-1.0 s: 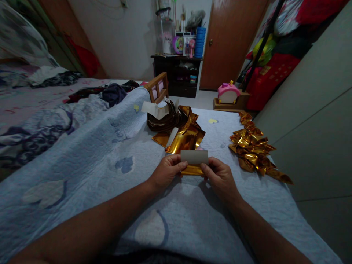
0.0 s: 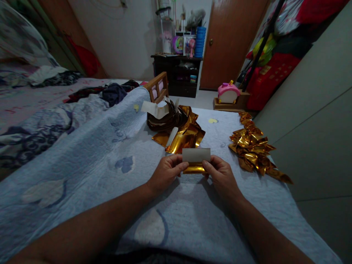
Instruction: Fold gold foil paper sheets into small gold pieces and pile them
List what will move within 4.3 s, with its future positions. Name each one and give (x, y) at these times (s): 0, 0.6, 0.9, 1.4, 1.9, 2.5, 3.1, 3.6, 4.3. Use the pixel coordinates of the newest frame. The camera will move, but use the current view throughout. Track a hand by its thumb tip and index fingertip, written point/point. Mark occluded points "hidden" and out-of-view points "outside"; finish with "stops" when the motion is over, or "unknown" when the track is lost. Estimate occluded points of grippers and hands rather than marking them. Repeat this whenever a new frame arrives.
gold foil paper sheet: (196, 160) (195, 160) (194, 161) (193, 165) (191, 168) (194, 168) (192, 172) (191, 170) (190, 173)
left hand: (190, 164)/(190, 164) (189, 165)/(190, 165) (189, 164)/(187, 167) (187, 167)/(186, 171) (184, 169)/(181, 171) (187, 169)/(188, 170) (190, 175)/(190, 175) (187, 176)/(188, 174) (186, 176)/(189, 174)
right hand: (202, 161)/(201, 165) (202, 161)/(201, 166) (200, 163)/(199, 165) (199, 168)/(196, 172) (200, 168)/(202, 175) (200, 167)/(203, 163) (195, 170)/(193, 173) (187, 172)/(193, 171) (195, 174)/(194, 168)

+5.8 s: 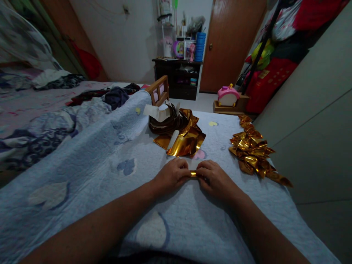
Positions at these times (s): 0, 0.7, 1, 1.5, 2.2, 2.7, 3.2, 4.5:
gold foil paper sheet: (193, 174) (191, 174) (188, 176) (189, 180) (191, 177) stops
left hand: (190, 178)/(193, 177) (185, 171)/(186, 175) (184, 170)/(187, 173) (182, 183)/(192, 183) (189, 184)/(191, 184) (190, 181)/(190, 183) (191, 181)/(190, 182) (190, 178)/(188, 181)
right hand: (201, 177)/(194, 177) (200, 180)/(194, 181) (195, 184)/(190, 186) (195, 186)/(190, 187) (195, 182)/(194, 186) (197, 182)/(197, 185) (197, 182)/(197, 185) (196, 178)/(198, 183)

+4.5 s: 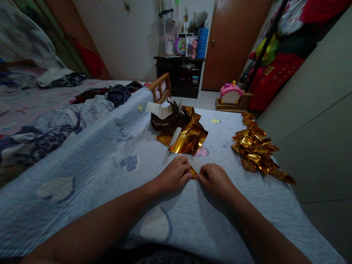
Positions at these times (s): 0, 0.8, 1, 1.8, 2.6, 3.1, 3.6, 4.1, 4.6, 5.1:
gold foil paper sheet: (194, 173) (194, 173) (194, 174) (195, 172) (195, 174) (194, 171) (196, 167) (200, 164) (200, 162) (196, 167)
left hand: (192, 174)/(190, 178) (190, 175)/(189, 176) (191, 175)/(190, 176) (190, 176)/(191, 176) (189, 177)/(191, 176) (188, 176)/(192, 163) (190, 177)/(197, 154) (196, 178)/(196, 156) (200, 173)/(198, 170) (191, 170)/(191, 165)
right hand: (199, 175)/(201, 179) (199, 175)/(200, 175) (197, 174)/(200, 175) (193, 174)/(198, 171) (202, 177)/(198, 164) (205, 177)/(201, 164) (198, 180)/(198, 152) (198, 172)/(198, 164) (194, 168)/(193, 163) (202, 164)/(203, 153)

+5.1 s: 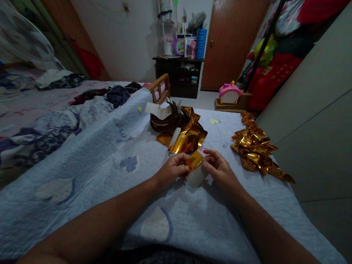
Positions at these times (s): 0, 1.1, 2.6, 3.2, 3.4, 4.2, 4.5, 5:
left hand: (190, 169)/(190, 165) (191, 169)/(195, 167) (195, 171)/(197, 170) (195, 171)/(194, 172) stops
right hand: (202, 164)/(202, 153) (201, 166)/(199, 161) (201, 170)/(195, 169) (199, 168)/(198, 172) (200, 168)/(198, 170) (198, 169)/(198, 174) stops

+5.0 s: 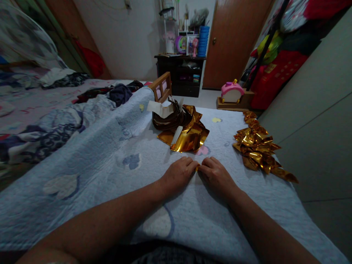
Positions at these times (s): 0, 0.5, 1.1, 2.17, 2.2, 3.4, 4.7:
right hand: (199, 169)/(199, 175) (199, 170)/(199, 176) (203, 171)/(200, 177) (212, 174)/(204, 179) (213, 174)/(205, 180) (199, 181)/(195, 164) (205, 168)/(204, 171)

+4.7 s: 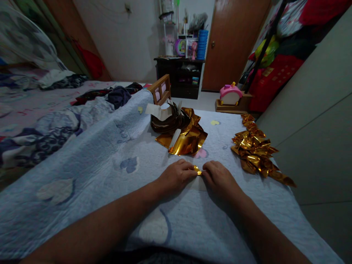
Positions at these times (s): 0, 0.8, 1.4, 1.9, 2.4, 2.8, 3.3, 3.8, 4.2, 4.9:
gold foil paper sheet: (197, 174) (194, 177) (193, 172) (192, 169) stops
left hand: (195, 176)/(200, 174) (190, 174)/(195, 163) (193, 168)/(196, 164) (189, 174)/(196, 165) (188, 173)/(191, 175) stops
right hand: (203, 172)/(202, 174) (202, 171)/(203, 173) (196, 182)/(194, 172) (193, 181)/(192, 185) (193, 174)/(191, 176) (194, 173)/(194, 176) (194, 172)/(195, 175) (195, 171)/(195, 174) (195, 171)/(194, 171) (192, 173)/(192, 171)

